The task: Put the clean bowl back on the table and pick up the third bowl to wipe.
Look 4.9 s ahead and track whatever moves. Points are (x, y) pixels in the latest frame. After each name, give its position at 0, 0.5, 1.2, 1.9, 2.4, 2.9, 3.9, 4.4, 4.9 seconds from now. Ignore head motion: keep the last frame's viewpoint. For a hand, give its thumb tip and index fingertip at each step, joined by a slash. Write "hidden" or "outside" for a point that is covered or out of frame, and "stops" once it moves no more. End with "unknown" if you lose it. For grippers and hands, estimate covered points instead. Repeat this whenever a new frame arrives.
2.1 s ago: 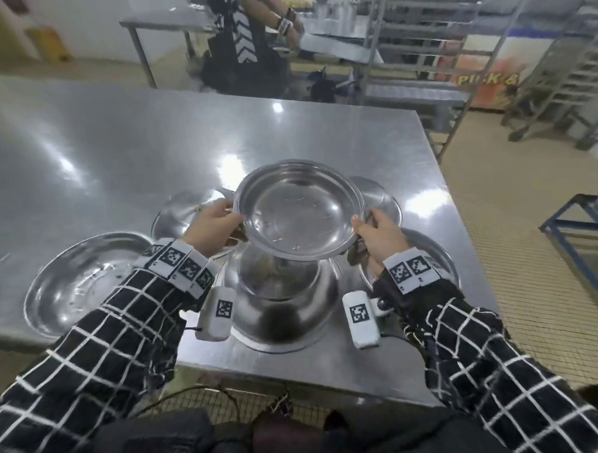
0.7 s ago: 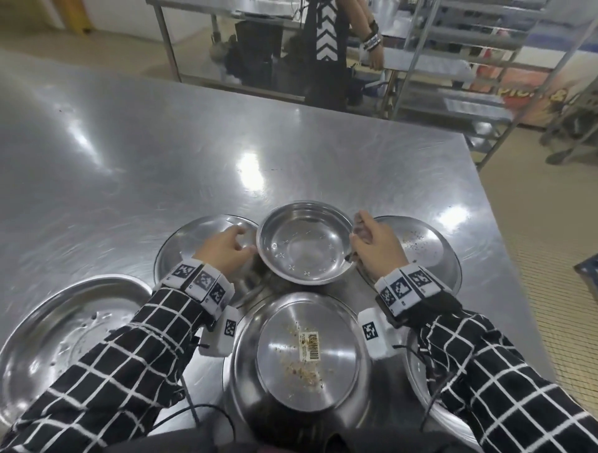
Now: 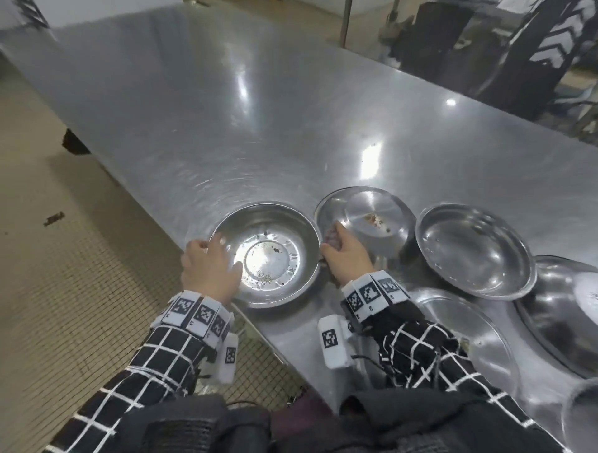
steel bowl with barcode sticker: (266, 254) (277, 241) outside hidden hidden hidden hidden hidden hidden
grey-brown wiping cloth: (331, 240) (341, 233) outside hidden hidden outside hidden outside hidden
left hand: (239, 262)/(220, 238) (230, 250)/(223, 226) outside unknown
right hand: (325, 248)/(324, 232) (335, 238)/(333, 229) outside unknown

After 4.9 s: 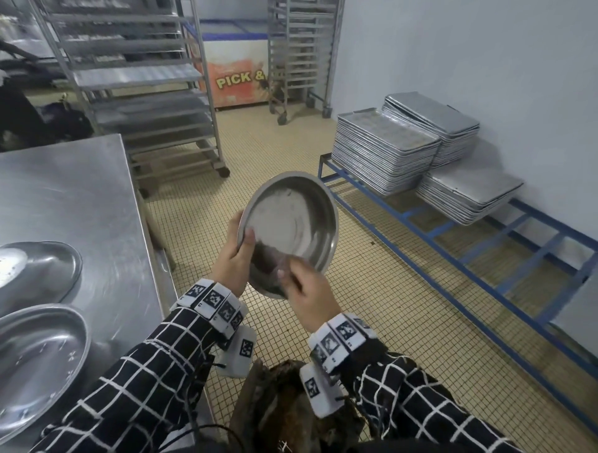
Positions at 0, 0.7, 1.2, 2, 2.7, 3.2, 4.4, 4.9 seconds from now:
steel bowl with barcode sticker: (289, 234) (280, 227) (291, 268) (260, 240) (276, 248) (283, 273) (263, 253) (277, 257)
grey-brown wiping cloth: (283, 271) (280, 270) (345, 237) (328, 260) (276, 286) (327, 264) (328, 279) (286, 299)
left hand: (253, 227)/(252, 213) (236, 216)/(241, 202) (247, 241)/(261, 250) (223, 241)/(224, 239) (233, 235)/(244, 233) (246, 245)/(256, 241) (231, 259)/(236, 257) (236, 245)/(234, 236)
right hand: (278, 269)/(272, 258) (272, 289)/(271, 265) (328, 239)/(342, 225) (323, 259)/(321, 260) (258, 306)/(254, 283) (313, 289)/(311, 264) (318, 274)/(317, 280) (281, 317)/(278, 298)

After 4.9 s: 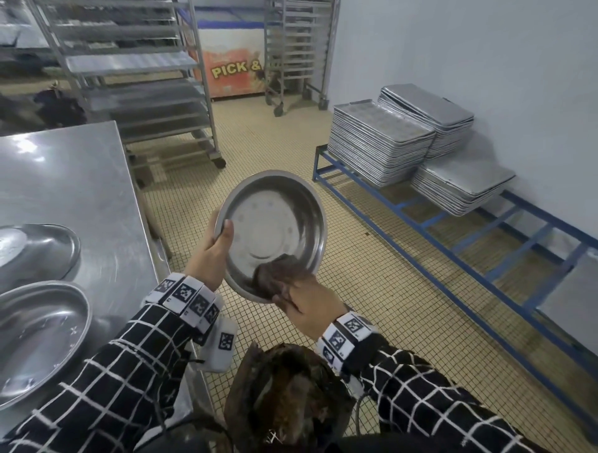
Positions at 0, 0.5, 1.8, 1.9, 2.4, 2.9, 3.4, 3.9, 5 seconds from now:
steel bowl with barcode sticker: (271, 235) (269, 230) (258, 212) (254, 221) (270, 233) (279, 233) (286, 274) (273, 214) (273, 238)
grey-brown wiping cloth: (280, 276) (284, 272) (331, 241) (319, 239) (289, 266) (310, 253) (330, 235) (337, 233) (248, 275)
left hand: (232, 222)/(230, 215) (227, 210)/(231, 204) (223, 224)/(217, 215) (217, 223)/(215, 216) (231, 208)/(239, 198) (239, 208)/(249, 198) (246, 236)/(257, 262) (260, 245)/(244, 224) (229, 216)/(223, 204)
right hand: (275, 292)/(273, 276) (267, 290)/(262, 268) (325, 235)/(322, 237) (310, 241)/(311, 237) (275, 283)/(273, 267) (294, 275)/(293, 253) (321, 246)/(322, 243) (326, 231)/(325, 239) (250, 283)/(238, 283)

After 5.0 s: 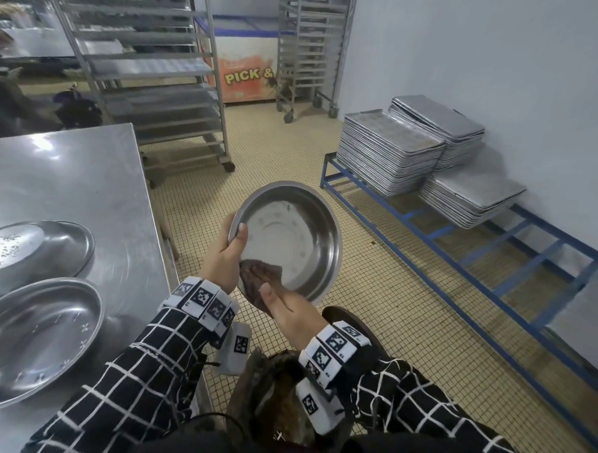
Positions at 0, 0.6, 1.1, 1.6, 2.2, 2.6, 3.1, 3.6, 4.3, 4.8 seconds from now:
steel bowl with barcode sticker: (286, 245) (294, 277) (292, 265) (302, 272) (298, 260) (299, 237) (305, 236) (301, 268) (285, 215) (310, 260)
grey-brown wiping cloth: (260, 280) (323, 237) (348, 250) (357, 245) (355, 234) (361, 243) (360, 257) (357, 237) (292, 279) (350, 250)
left hand: (244, 221)/(238, 209) (252, 240)/(261, 259) (243, 236)/(256, 245) (253, 236)/(269, 241) (250, 237)/(265, 247) (258, 234)/(263, 237) (276, 247)/(286, 262) (256, 238)/(271, 252) (248, 213)/(240, 207) (280, 235)/(283, 237)
right hand: (262, 288)/(249, 287) (325, 248)/(327, 222) (341, 249)/(341, 238) (354, 244)/(351, 233) (352, 233)/(351, 221) (352, 237)/(351, 230) (350, 251)/(352, 249) (351, 241)/(348, 230) (296, 295)/(290, 262) (352, 243)/(343, 240)

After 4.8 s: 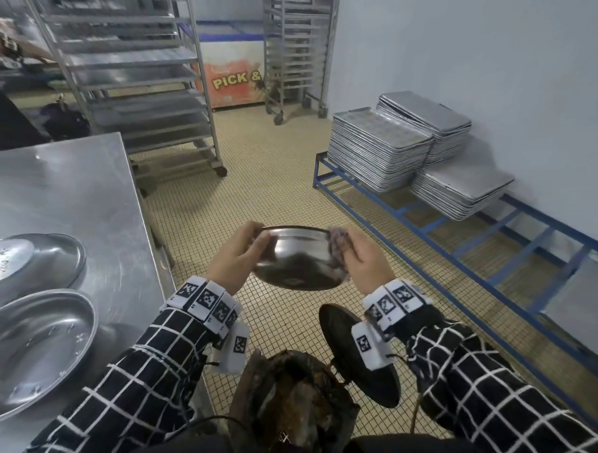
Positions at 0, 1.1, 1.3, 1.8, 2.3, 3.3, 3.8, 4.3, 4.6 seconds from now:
steel bowl with barcode sticker: (299, 258) (288, 249) (281, 244) (288, 252) (291, 263) (284, 289) (290, 289) (294, 287) (296, 277)
grey-brown wiping cloth: (338, 246) (330, 224) (322, 250) (319, 214) (303, 231) (320, 259) (325, 245) (304, 231) (342, 241)
left hand: (268, 235)/(272, 237) (242, 223)/(260, 232) (236, 224)/(253, 237) (244, 229)/(258, 243) (248, 236)/(260, 253) (257, 238)/(260, 262) (258, 240)/(267, 257) (264, 237)/(271, 255) (247, 233)/(262, 255)
right hand: (339, 239)/(331, 237) (317, 241)/(331, 211) (307, 276)/(317, 243) (321, 226)/(330, 204) (286, 260)/(290, 227) (320, 261)/(321, 251) (331, 253)/(323, 254) (289, 257)/(285, 237) (353, 251)/(346, 239)

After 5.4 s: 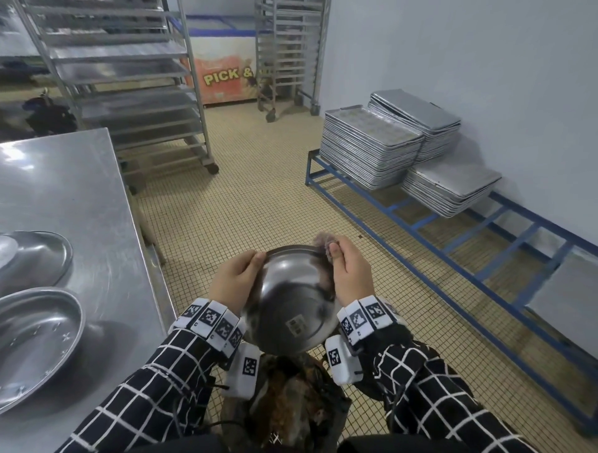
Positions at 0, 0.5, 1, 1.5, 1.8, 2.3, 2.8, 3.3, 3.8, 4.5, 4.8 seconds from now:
steel bowl with barcode sticker: (292, 299) (287, 275) (289, 274) (295, 275) (304, 293) (288, 285) (292, 271) (296, 278) (306, 305) (296, 278) (294, 278)
grey-brown wiping cloth: (325, 245) (331, 242) (308, 226) (350, 274) (339, 257) (303, 240) (331, 246) (353, 266) (329, 253) (341, 254) (326, 239)
left hand: (261, 252)/(268, 266) (251, 232)/(263, 247) (270, 234)/(271, 253) (251, 242)/(257, 254) (271, 254)/(276, 259) (269, 239)/(278, 255) (265, 229)/(275, 251) (247, 236)/(261, 260) (283, 258)/(288, 268) (260, 235)/(273, 248) (270, 235)/(277, 251)
right hand: (333, 242)/(325, 239) (333, 248)/(329, 239) (299, 246)/(298, 223) (350, 263)/(338, 262) (339, 245)/(330, 251) (290, 269)/(290, 247) (310, 266)/(322, 235) (357, 264)/(343, 257) (327, 250)/(319, 251) (338, 257)/(337, 247) (306, 259)/(314, 236)

